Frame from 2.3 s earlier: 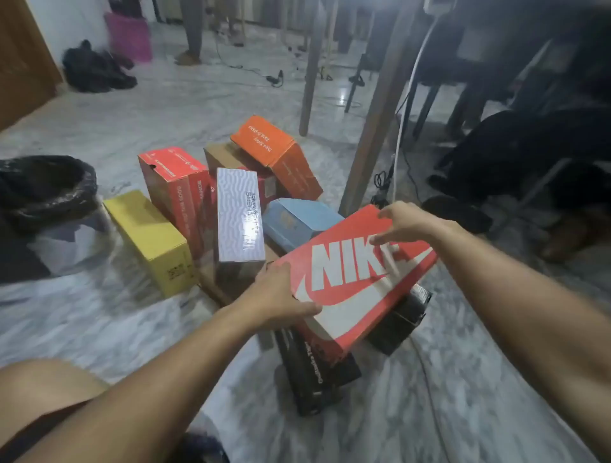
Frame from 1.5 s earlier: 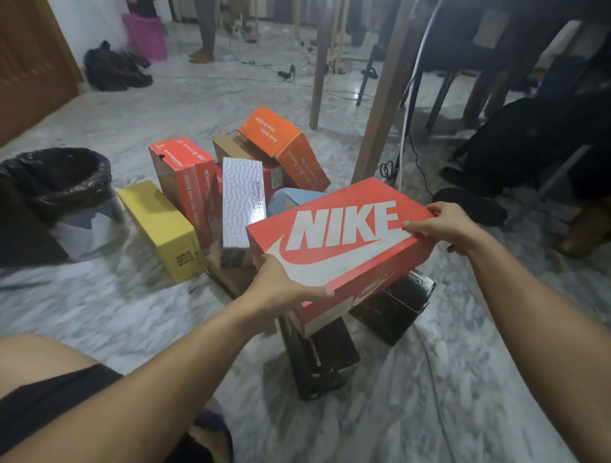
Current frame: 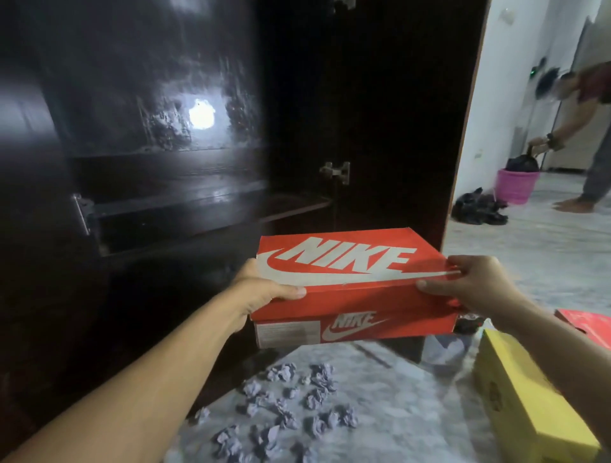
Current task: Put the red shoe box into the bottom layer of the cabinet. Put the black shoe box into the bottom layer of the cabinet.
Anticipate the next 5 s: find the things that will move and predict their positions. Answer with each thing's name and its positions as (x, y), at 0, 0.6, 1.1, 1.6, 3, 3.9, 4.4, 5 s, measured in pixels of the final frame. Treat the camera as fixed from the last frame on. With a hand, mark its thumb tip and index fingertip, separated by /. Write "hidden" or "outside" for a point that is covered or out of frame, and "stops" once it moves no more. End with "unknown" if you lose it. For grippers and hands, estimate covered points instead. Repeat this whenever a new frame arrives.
red Nike shoe box: (353, 284) (298, 302) (279, 305) (271, 294) (269, 289) stops
left hand: (310, 294)/(289, 268) (269, 323)/(257, 308) (259, 327)/(250, 313) (254, 313)/(241, 303) (416, 359)/(397, 333) outside outside outside
right hand: (413, 287)/(429, 276) (336, 299)/(346, 291) (313, 305)/(320, 282) (307, 292)/(306, 290) (457, 339)/(461, 337) outside unknown

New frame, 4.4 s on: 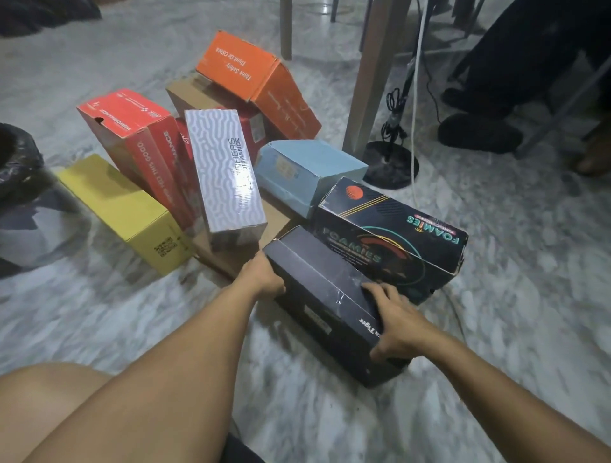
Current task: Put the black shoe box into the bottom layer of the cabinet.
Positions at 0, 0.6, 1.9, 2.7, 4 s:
black Onitsuka Tiger shoe box: (329, 304) (340, 300) outside outside outside
left hand: (282, 290)/(272, 260) (267, 310)/(255, 288) unknown
right hand: (368, 360)/(363, 284) (392, 317)/(438, 279) outside outside outside

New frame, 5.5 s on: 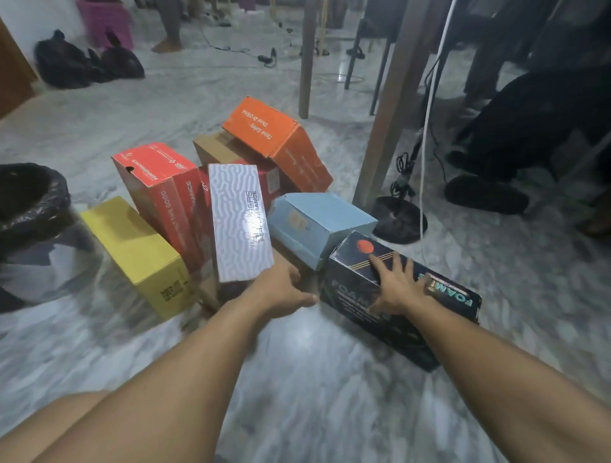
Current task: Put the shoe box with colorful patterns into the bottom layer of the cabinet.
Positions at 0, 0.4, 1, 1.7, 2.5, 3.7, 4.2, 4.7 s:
black Foamies shoe box with colorful patterns: (396, 301) (391, 313) (370, 332) (372, 325) (356, 290) hidden hidden hidden
left hand: (317, 299)/(299, 280) (303, 317)/(282, 300) (305, 365)/(301, 348) (321, 351)/(306, 331) (272, 321)/(251, 250) unknown
right hand: (369, 311)/(370, 254) (381, 317)/(368, 273) (372, 312)/(358, 285) (390, 365)/(423, 332) (417, 303)/(443, 224) outside outside outside

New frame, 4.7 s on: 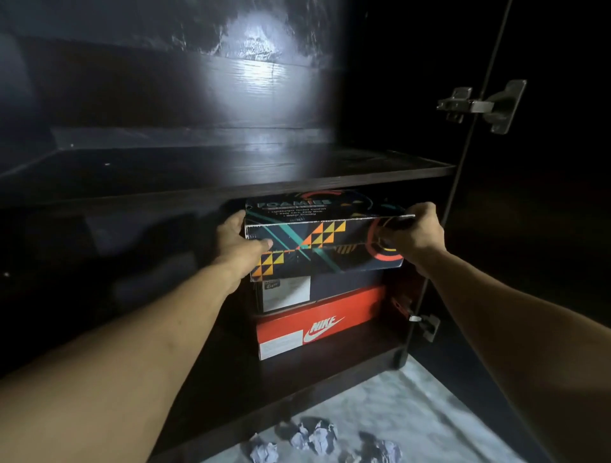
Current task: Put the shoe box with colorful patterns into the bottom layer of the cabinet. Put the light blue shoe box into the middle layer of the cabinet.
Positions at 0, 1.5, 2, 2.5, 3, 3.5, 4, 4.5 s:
left hand: (273, 244)/(250, 213) outside/(550, 371) unknown
right hand: (378, 227)/(404, 213) outside unknown

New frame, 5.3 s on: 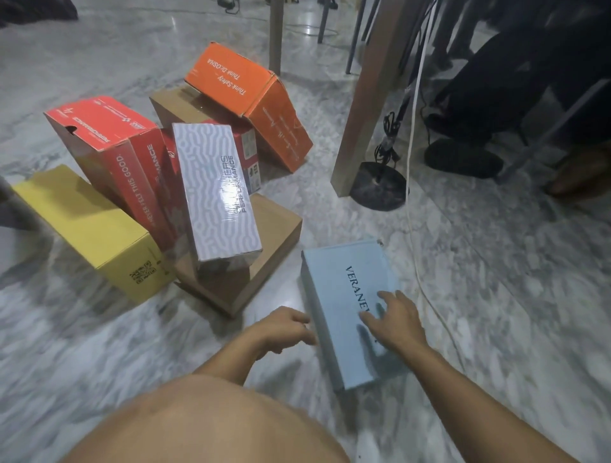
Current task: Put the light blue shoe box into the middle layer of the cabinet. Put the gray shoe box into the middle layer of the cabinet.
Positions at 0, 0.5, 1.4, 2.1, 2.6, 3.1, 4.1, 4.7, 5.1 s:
light blue Veranevada shoe box: (351, 310) (352, 306) (393, 207) hidden hidden hidden hidden hidden hidden
left hand: (317, 338)/(315, 323) (296, 298)/(280, 264) (318, 230)/(296, 172) unknown
right hand: (359, 313)/(380, 290) (365, 364)/(354, 307) (419, 264)/(445, 199) unknown

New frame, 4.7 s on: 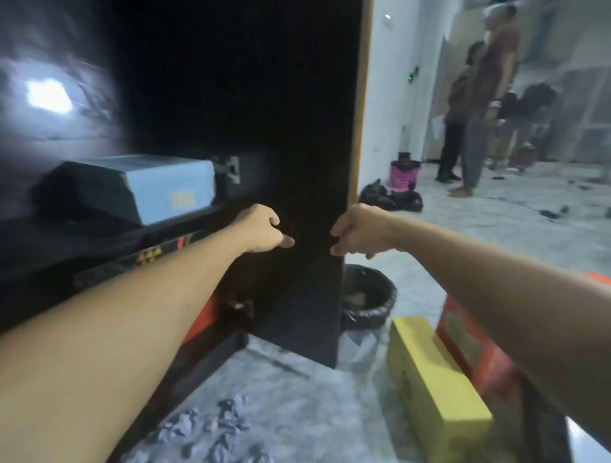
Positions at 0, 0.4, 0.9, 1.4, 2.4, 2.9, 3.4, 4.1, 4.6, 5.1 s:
gray patterned Skechers shoe box: (563, 434) (563, 434) outside outside outside outside (526, 444) (268, 222) (194, 150) (157, 133)
left hand: (296, 242)/(280, 224) (504, 389)/(466, 351) (541, 444)/(541, 430) outside/(533, 460) outside (503, 457)/outside (475, 445)/(447, 399) (206, 204)/(180, 178) (142, 118)/(99, 98) (163, 146)/(135, 118)
right hand: (333, 251)/(332, 236) (575, 395)/(571, 391) (599, 461)/outside outside outside outside outside (314, 242)/(338, 196) (207, 137)/(233, 121) (197, 150)/(179, 128)

